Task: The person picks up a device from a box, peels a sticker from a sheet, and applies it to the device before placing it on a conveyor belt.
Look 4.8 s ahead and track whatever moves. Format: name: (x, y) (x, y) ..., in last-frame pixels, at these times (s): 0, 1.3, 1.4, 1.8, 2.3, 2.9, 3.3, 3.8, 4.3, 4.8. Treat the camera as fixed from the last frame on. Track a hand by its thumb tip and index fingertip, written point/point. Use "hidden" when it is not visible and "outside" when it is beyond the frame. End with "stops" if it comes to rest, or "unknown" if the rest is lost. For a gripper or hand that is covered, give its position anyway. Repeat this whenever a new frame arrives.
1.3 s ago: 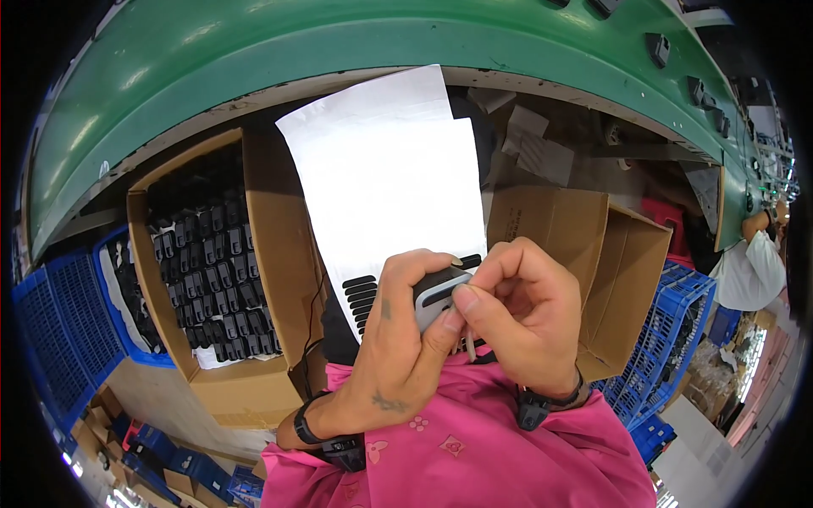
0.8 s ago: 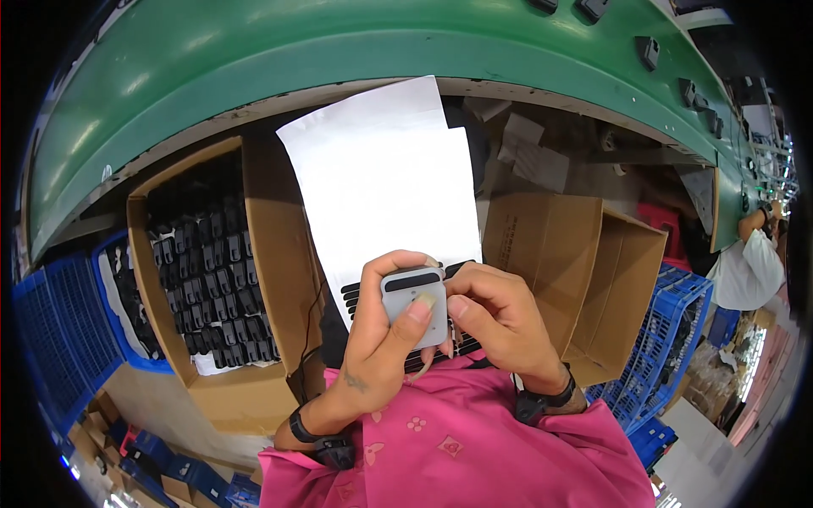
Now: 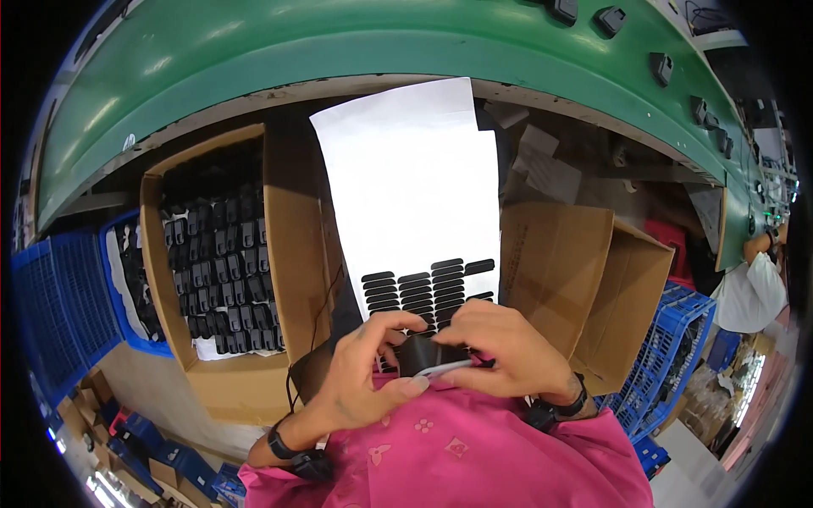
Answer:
black and grey device: (429, 357) (403, 325) (409, 326) (418, 327) (419, 328) (418, 326) (411, 317) (410, 319) (407, 330) (370, 319)
black oblong sticker: hidden (420, 325) (419, 327) (423, 329) (422, 327) (420, 323) (428, 318) (429, 317) (403, 314) (379, 311)
left hand: (423, 384)/(407, 300) (414, 344)/(410, 280) (419, 346)/(416, 281) (432, 350)/(426, 287) (437, 348)/(427, 287) (435, 345)/(425, 287) (418, 335)/(419, 284) (417, 338)/(410, 285) (409, 354)/(410, 295) (408, 315)/(408, 294)
right hand: (454, 378)/(445, 343) (449, 331)/(454, 319) (447, 331)/(452, 320) (443, 330)/(456, 317) (442, 327)/(455, 315) (439, 324)/(452, 313) (442, 326)/(451, 294) (439, 319)/(453, 271) (439, 322)/(453, 281) (451, 306)/(453, 282)

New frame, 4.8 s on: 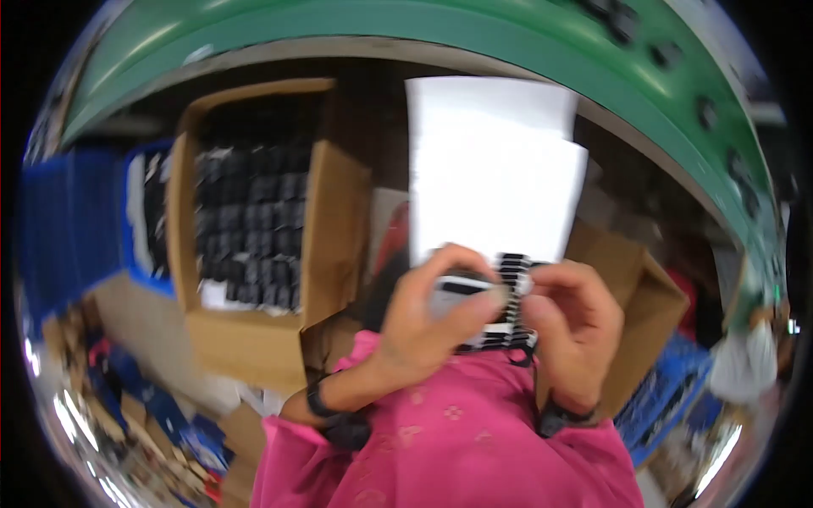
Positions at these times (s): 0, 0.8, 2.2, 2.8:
black and grey device: (460, 295) (224, 282) stops
black and grey device: hidden outside outside (579, 6)
left hand: (498, 299)/(491, 279) (237, 283)/(226, 279) (353, 321)/(346, 321) (323, 295)/(314, 291)
right hand: (530, 301)/(537, 278) (654, 200)/(647, 199) outside (573, 3)/outside

